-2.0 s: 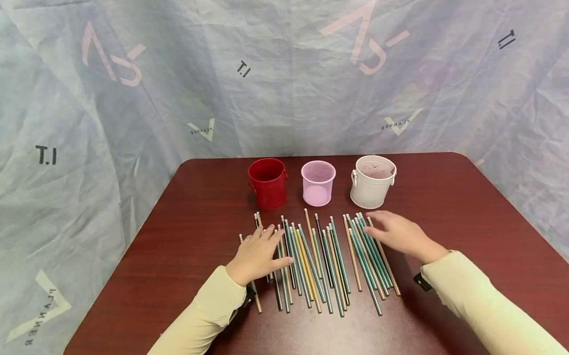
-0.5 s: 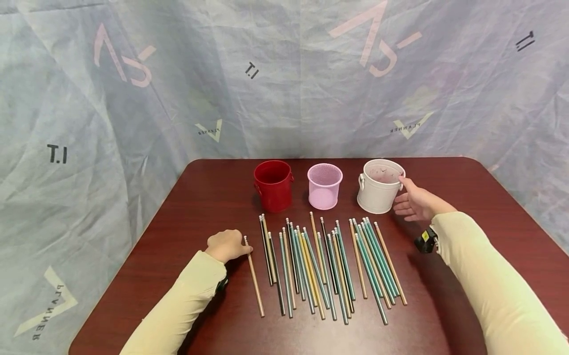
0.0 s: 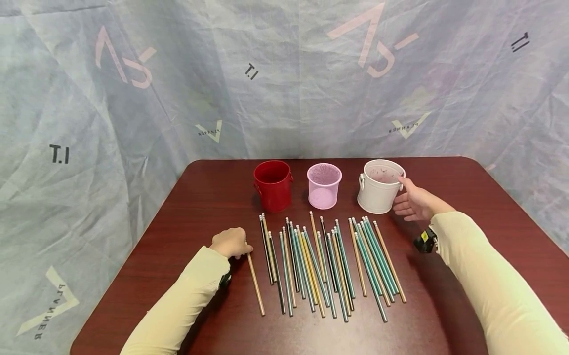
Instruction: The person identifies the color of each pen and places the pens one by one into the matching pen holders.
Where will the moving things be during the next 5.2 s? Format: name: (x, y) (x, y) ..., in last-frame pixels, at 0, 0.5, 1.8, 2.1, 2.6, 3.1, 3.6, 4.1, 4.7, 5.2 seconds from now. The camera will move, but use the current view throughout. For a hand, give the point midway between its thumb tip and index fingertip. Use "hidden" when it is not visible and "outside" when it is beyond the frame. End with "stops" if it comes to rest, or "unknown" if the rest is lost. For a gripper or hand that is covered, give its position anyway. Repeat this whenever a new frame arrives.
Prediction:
yellow pencil: (254, 276) (238, 253) (255, 160) (259, 172) (260, 178) stops
yellow pencil: (269, 248) (269, 248) (269, 248) (269, 248) (269, 248) (269, 248) (269, 248) (271, 248) (272, 249) (273, 231)
left hand: (246, 252) (249, 226) (234, 146) (246, 161) (252, 171) (252, 176) (263, 215) (263, 225) (270, 227) (278, 205)

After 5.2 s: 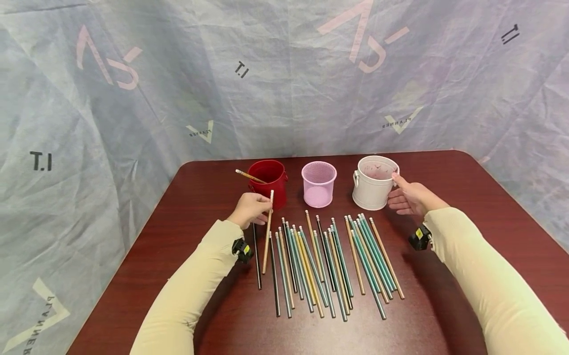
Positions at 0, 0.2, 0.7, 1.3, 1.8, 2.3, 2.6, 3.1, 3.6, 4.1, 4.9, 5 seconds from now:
yellow pencil: (269, 232) (269, 222) (254, 176) (239, 143) (254, 155) (254, 163) (256, 169) (252, 173) (248, 173) (250, 165) stops
left hand: (272, 206) (269, 194) (240, 157) (224, 123) (243, 142) (249, 153) (255, 160) (252, 171) (248, 177) (257, 193) (256, 237) (255, 238)

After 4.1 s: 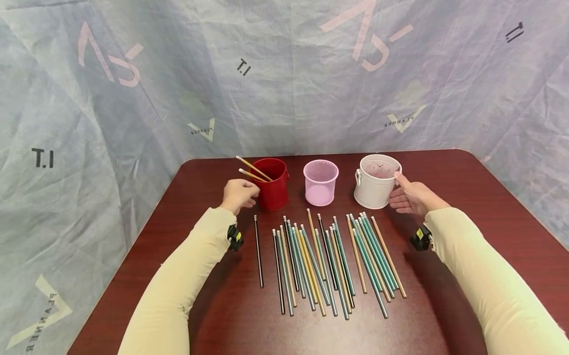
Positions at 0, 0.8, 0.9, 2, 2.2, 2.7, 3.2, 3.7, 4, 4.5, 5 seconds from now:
black pencil: (259, 250) (257, 254) (258, 254) (273, 187) (274, 168) (289, 145) (303, 155) (310, 173) (311, 175) (309, 176) (306, 171)
left hand: (259, 191) (257, 236) (257, 237) (271, 185) (272, 166) (286, 143) (301, 154) (310, 172) (311, 177) (308, 183) (283, 221)

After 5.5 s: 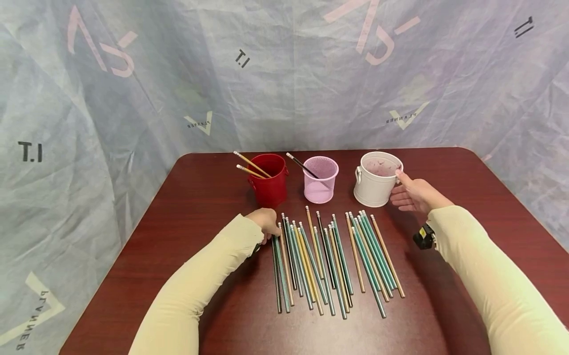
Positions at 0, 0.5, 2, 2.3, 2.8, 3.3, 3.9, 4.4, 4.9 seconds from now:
black pencil: (276, 270) (270, 272) (257, 169) (260, 156) (291, 149) (304, 166) (306, 169) (303, 166) (303, 166)
left hand: (274, 236) (275, 238) (238, 150) (238, 142) (274, 141) (294, 155) (301, 163) (301, 170) (284, 218)

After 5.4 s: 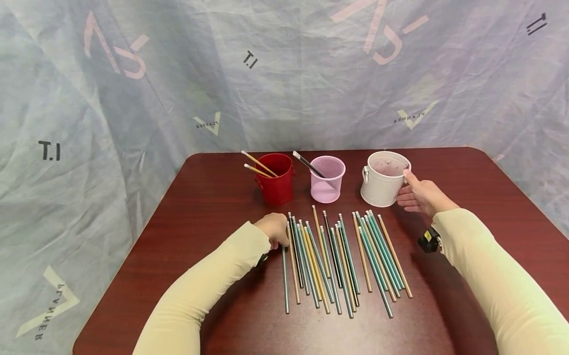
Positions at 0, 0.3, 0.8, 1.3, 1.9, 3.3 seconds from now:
teal pencil: (285, 272) (285, 272) (273, 254) (286, 215) (298, 154) (371, 158)
left hand: (282, 242) (282, 246) (285, 235) (291, 195) (288, 145) (371, 152)

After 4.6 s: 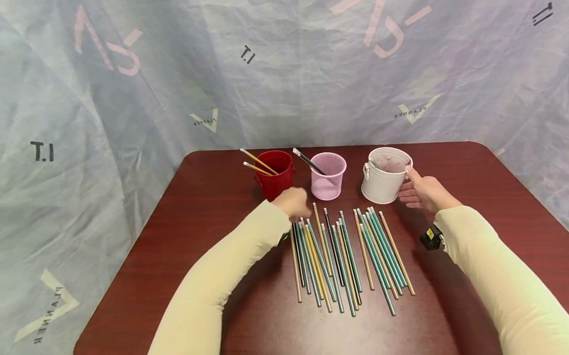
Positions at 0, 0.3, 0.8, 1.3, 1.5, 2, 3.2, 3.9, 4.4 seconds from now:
yellow pencil: (295, 261) (295, 261) (292, 264) (282, 248) (283, 214) (226, 133) (248, 162) (255, 165) (255, 165)
left hand: (306, 214) (288, 239) (287, 243) (288, 231) (285, 199) (215, 124) (244, 156) (253, 178) (281, 231)

